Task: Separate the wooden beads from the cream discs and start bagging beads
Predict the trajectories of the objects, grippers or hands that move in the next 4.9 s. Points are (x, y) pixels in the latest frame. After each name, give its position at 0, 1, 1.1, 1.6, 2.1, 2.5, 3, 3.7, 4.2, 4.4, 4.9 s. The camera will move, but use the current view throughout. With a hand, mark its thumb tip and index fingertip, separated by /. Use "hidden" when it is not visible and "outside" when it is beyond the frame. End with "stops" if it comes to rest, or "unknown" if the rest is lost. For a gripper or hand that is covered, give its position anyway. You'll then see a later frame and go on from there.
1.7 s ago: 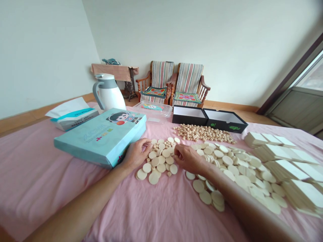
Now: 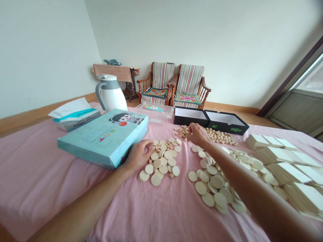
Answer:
right hand: (190, 133)/(189, 132) (173, 145)/(169, 145) (173, 145)/(170, 145) (201, 130)/(196, 128) (173, 143)/(169, 143) (171, 142)/(167, 142) (191, 131)/(188, 130) (172, 148)/(168, 146) (196, 130)/(192, 129) (191, 132)/(187, 131) (170, 146)/(166, 143)

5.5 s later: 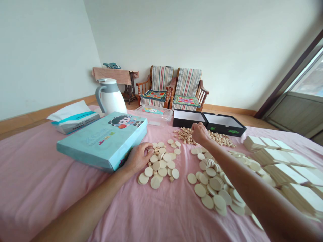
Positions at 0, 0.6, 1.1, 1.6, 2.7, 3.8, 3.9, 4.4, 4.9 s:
small wooden bead: (172, 179) (172, 179) (172, 179) (172, 179) (172, 179) (171, 179) (171, 179) (184, 153) hidden
right hand: (195, 133)/(192, 131) (169, 147)/(164, 147) (186, 132)/(183, 132) (179, 146)/(175, 143) (171, 143)/(168, 141) (175, 181)/(172, 184) (174, 178)/(172, 183) (188, 160)/(185, 160) (194, 134)/(191, 133)

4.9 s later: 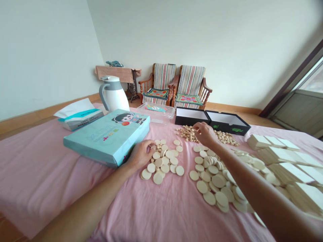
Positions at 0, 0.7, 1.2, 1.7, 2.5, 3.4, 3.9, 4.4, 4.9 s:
cream wooden disc: hidden hidden hidden hidden hidden (184, 163) (184, 164) (228, 151) hidden
right hand: (197, 132)/(193, 131) (183, 157)/(178, 158) (170, 151)/(169, 148) (188, 133)/(187, 131) (182, 161)/(179, 160) (194, 139)/(190, 137) (190, 168)/(184, 164) (226, 155)/(222, 151) (203, 183)/(201, 182)

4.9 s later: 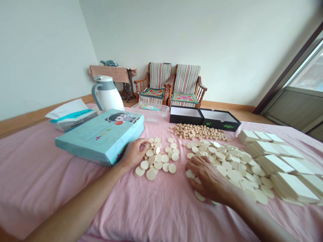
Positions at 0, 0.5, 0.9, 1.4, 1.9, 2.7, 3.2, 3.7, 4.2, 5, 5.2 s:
cream wooden disc: hidden hidden hidden hidden hidden hidden (177, 156) (185, 151) hidden hidden hidden
cream wooden disc: hidden hidden hidden hidden hidden hidden hidden hidden (177, 148) (179, 150) (200, 151)
left hand: (149, 145)/(151, 144) (156, 145)/(161, 140) (184, 144)/(185, 145) (191, 131)/(193, 127) (191, 151)/(192, 150) (204, 141)/(206, 140) (177, 158)/(182, 156) (189, 153)/(187, 155) (180, 150)/(183, 148) (180, 152)/(183, 150) (200, 156)/(203, 149)
right hand: (193, 177)/(191, 176) (205, 183)/(201, 180) (210, 164)/(206, 164) (218, 151)/(216, 154) (224, 149)/(221, 152) (230, 147)/(226, 149) (217, 154)/(213, 153) (221, 150)/(218, 151) stops

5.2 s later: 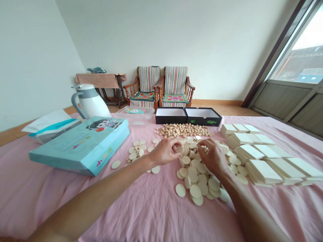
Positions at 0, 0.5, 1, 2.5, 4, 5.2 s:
left hand: (179, 154)/(182, 147) (154, 142)/(161, 142) (178, 147)/(183, 143) (173, 144)/(177, 144) (151, 150)/(153, 149) (156, 171)/(160, 169)
right hand: (200, 146)/(198, 148) (199, 147)/(197, 148) (205, 143)/(202, 144) (205, 143)/(203, 144) (202, 145)/(200, 146) (202, 145)/(200, 146)

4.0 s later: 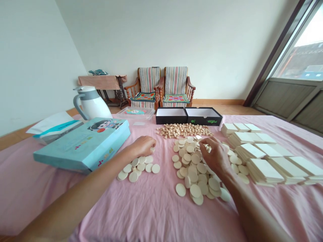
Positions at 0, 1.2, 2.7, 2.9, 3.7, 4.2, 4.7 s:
cream wooden disc: hidden hidden hidden (139, 154) (190, 147) hidden hidden
cream wooden disc: hidden hidden (147, 170) (147, 170) (147, 170) (149, 169) (194, 146)
left hand: (151, 150)/(154, 149) (156, 171)/(160, 168) (128, 146)/(132, 144) (127, 145)/(131, 144) (128, 144)/(132, 144) stops
right hand: (202, 144)/(200, 145) (202, 144)/(200, 146) (143, 156)/(143, 152) (139, 154)/(141, 152) (183, 147)/(183, 143) (150, 170)/(149, 167) (189, 147)/(189, 142)

